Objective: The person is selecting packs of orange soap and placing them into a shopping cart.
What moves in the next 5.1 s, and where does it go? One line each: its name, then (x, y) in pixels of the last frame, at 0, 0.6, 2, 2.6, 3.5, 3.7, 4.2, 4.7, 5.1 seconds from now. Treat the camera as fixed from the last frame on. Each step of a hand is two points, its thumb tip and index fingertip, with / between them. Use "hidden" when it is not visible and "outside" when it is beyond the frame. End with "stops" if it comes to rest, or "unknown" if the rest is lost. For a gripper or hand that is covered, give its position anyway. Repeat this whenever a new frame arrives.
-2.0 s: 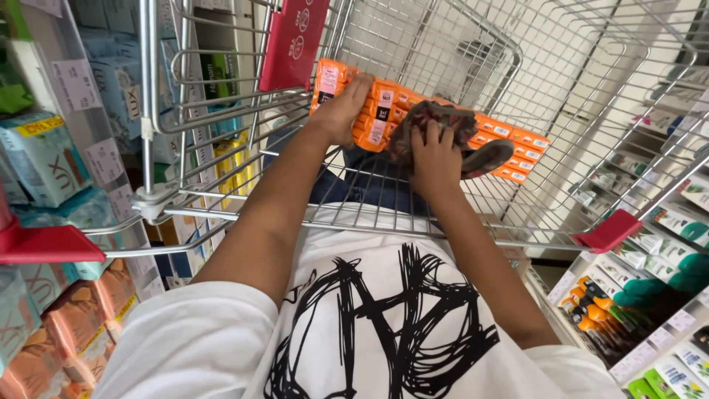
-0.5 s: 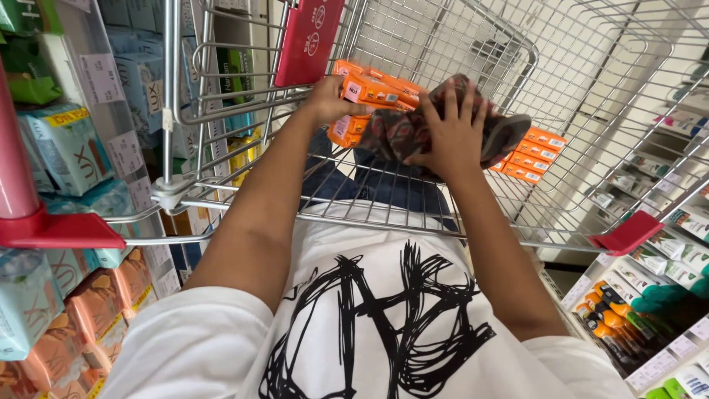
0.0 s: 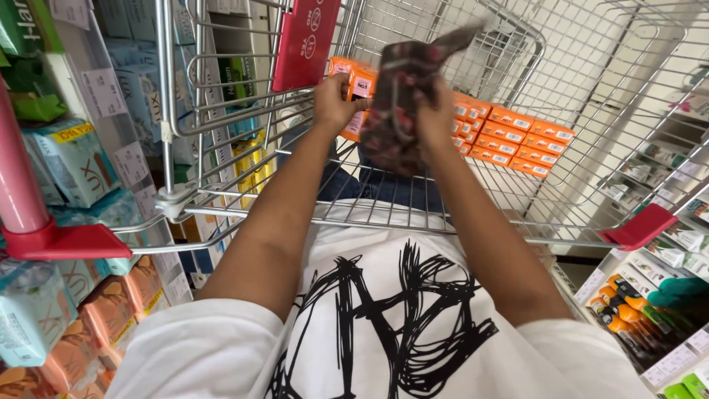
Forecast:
dark patterned cloth: (401, 102) (380, 105) (437, 112) (385, 88) (439, 159) (455, 134) (435, 139) (425, 113) (411, 125)
orange soap multipack: (361, 98) (362, 88) (393, 88) (403, 84) (382, 104) (392, 117) (393, 107) (384, 103) (368, 103)
left hand: (373, 104)/(361, 84) (364, 100)/(353, 83) (385, 119)/(372, 79) (393, 116)/(381, 83) (378, 122)/(372, 82) (378, 121)/(374, 95) (383, 91)/(377, 108) (381, 94)/(383, 100) (379, 98)/(380, 103)
right hand: (418, 96)/(419, 80) (391, 97)/(383, 100) (444, 127)/(438, 95) (400, 127)/(381, 96) (409, 116)/(411, 60) (408, 126)/(402, 105) (427, 104)/(431, 93) (436, 138)/(429, 101) (415, 144)/(403, 109)

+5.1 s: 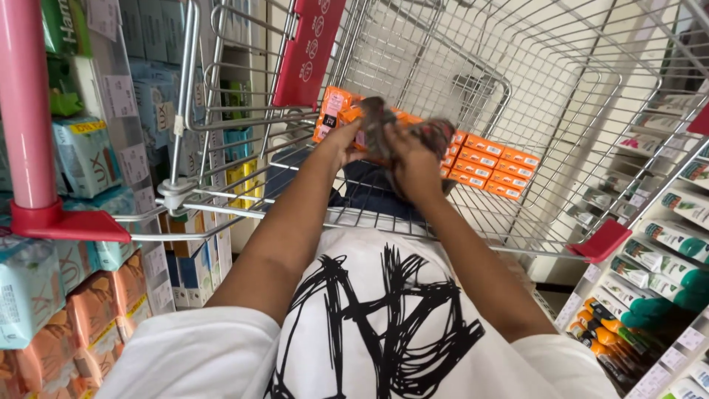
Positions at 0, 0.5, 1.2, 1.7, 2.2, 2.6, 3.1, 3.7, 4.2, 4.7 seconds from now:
dark patterned cloth: (397, 135) (410, 134) (429, 170) (430, 122) stops
orange soap multipack: (357, 124) (368, 125) (378, 151) (330, 228) (304, 243) (253, 223) (161, 126) hidden hidden hidden
left hand: (367, 120)/(368, 125) (366, 121)/(363, 125) (349, 195)/(338, 133) (203, 376)/(138, 388) outside outside unknown
right hand: (400, 156)/(390, 124) (418, 143)/(410, 118) (405, 189)/(399, 143) (310, 322)/(320, 273) outside/(277, 356) outside unknown

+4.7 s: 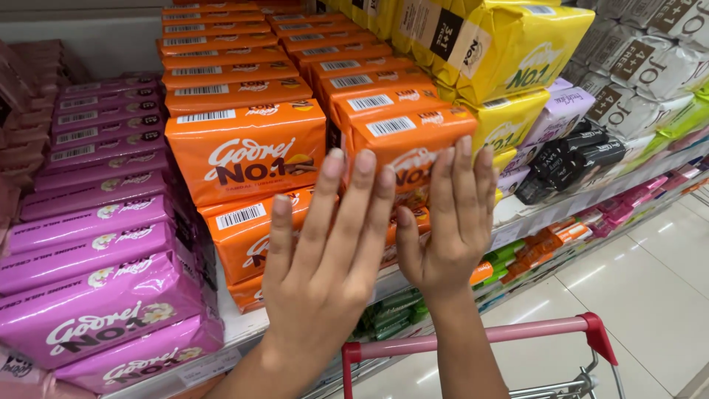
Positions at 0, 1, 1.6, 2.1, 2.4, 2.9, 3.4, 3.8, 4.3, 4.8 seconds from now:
orange soap multipack: (405, 135) (403, 125) (374, 214) hidden hidden hidden hidden hidden hidden hidden
metal shopping cart with red trim: (493, 379) (493, 379) (493, 379) outside outside outside outside outside outside outside
left hand: (371, 218)/(381, 173) (372, 237)/(374, 175) outside/(460, 389) outside outside outside outside outside outside outside
right hand: (406, 203)/(449, 151) (400, 214)/(409, 162) outside/(468, 396) outside outside outside outside outside outside outside

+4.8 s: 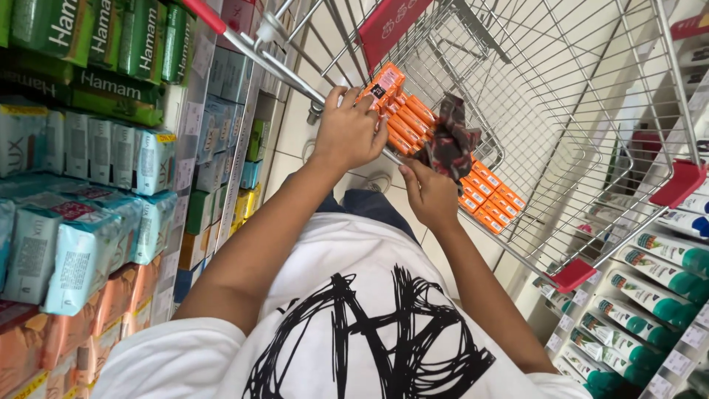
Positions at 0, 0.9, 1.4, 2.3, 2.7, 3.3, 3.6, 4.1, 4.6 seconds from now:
dark patterned cloth: (451, 140) (451, 140) (451, 140) (430, 126) (502, 153) (491, 157) (479, 130) (452, 145) (470, 141)
orange soap multipack: hidden hidden hidden hidden (418, 159) (418, 159) (418, 159) (430, 137) (410, 154)
metal shopping cart with red trim: (493, 109) (489, 96) (460, 94) (475, 134) stops
left hand: (382, 121)/(368, 118) (366, 69)/(353, 58) (365, 107)/(359, 92) (409, 126)/(452, 104) (470, 152)/(490, 131) (428, 118)/(422, 113) (456, 82)/(428, 106) (444, 70)/(431, 116) (437, 80)/(429, 122)
right hand: (402, 167)/(401, 162) (379, 124)/(380, 114) (365, 136)/(365, 126) (422, 156)/(431, 136) (492, 174)/(521, 141) (474, 175)/(506, 145) (457, 155)/(482, 121) (427, 150)/(431, 128) (447, 143)/(447, 126)

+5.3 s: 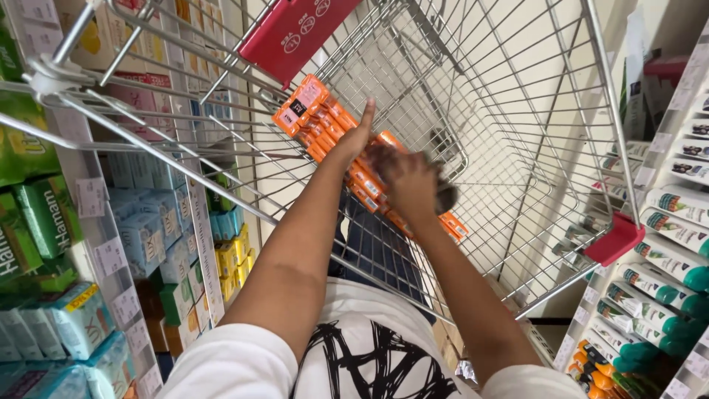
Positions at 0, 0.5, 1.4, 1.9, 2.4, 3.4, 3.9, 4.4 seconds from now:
dark patterned cloth: (412, 177) (417, 203) (423, 210) (404, 203) (408, 203) (412, 185) (410, 213) (418, 216)
orange soap multipack: (374, 168) (384, 173) (371, 178) (371, 177) (371, 171) (374, 179) (383, 184) (387, 189)
left hand: (369, 102)/(373, 132) (402, 169)/(379, 143) (389, 132)/(394, 148) (381, 121)/(390, 151) (397, 170)/(382, 141) (382, 140)/(378, 151) (378, 188)/(408, 153) (366, 208)/(410, 158)
right hand: (389, 181)/(385, 161) (413, 192)/(422, 179) (385, 204)/(379, 179) (374, 214)/(359, 196) (395, 201)/(398, 178) (404, 191)/(406, 170) (408, 205)/(417, 186) (414, 204)/(423, 185)

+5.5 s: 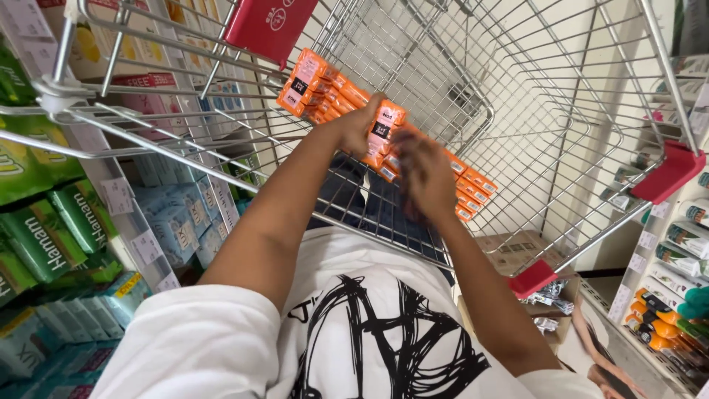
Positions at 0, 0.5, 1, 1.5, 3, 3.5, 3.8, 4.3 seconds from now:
dark patterned cloth: (410, 172) (437, 161) (432, 167) (423, 178) (423, 175) (406, 175) (400, 170) (391, 160)
orange soap multipack: (385, 133) (396, 133) (396, 139) (390, 142) (373, 140) (370, 139) (355, 127) (353, 127)
left hand: (363, 155)/(383, 97) (394, 147)/(398, 103) (380, 158)/(397, 119) (390, 123)/(381, 105) (365, 145)/(354, 144) (374, 146)/(353, 122) (334, 106)/(331, 105) (355, 107)/(330, 108)
right hand: (408, 166)/(402, 147) (439, 144)/(446, 125) (431, 153)/(435, 134) (431, 154)/(438, 137) (428, 157)/(435, 137) (405, 151)/(410, 134) (396, 150)/(400, 131) (389, 133)/(389, 124)

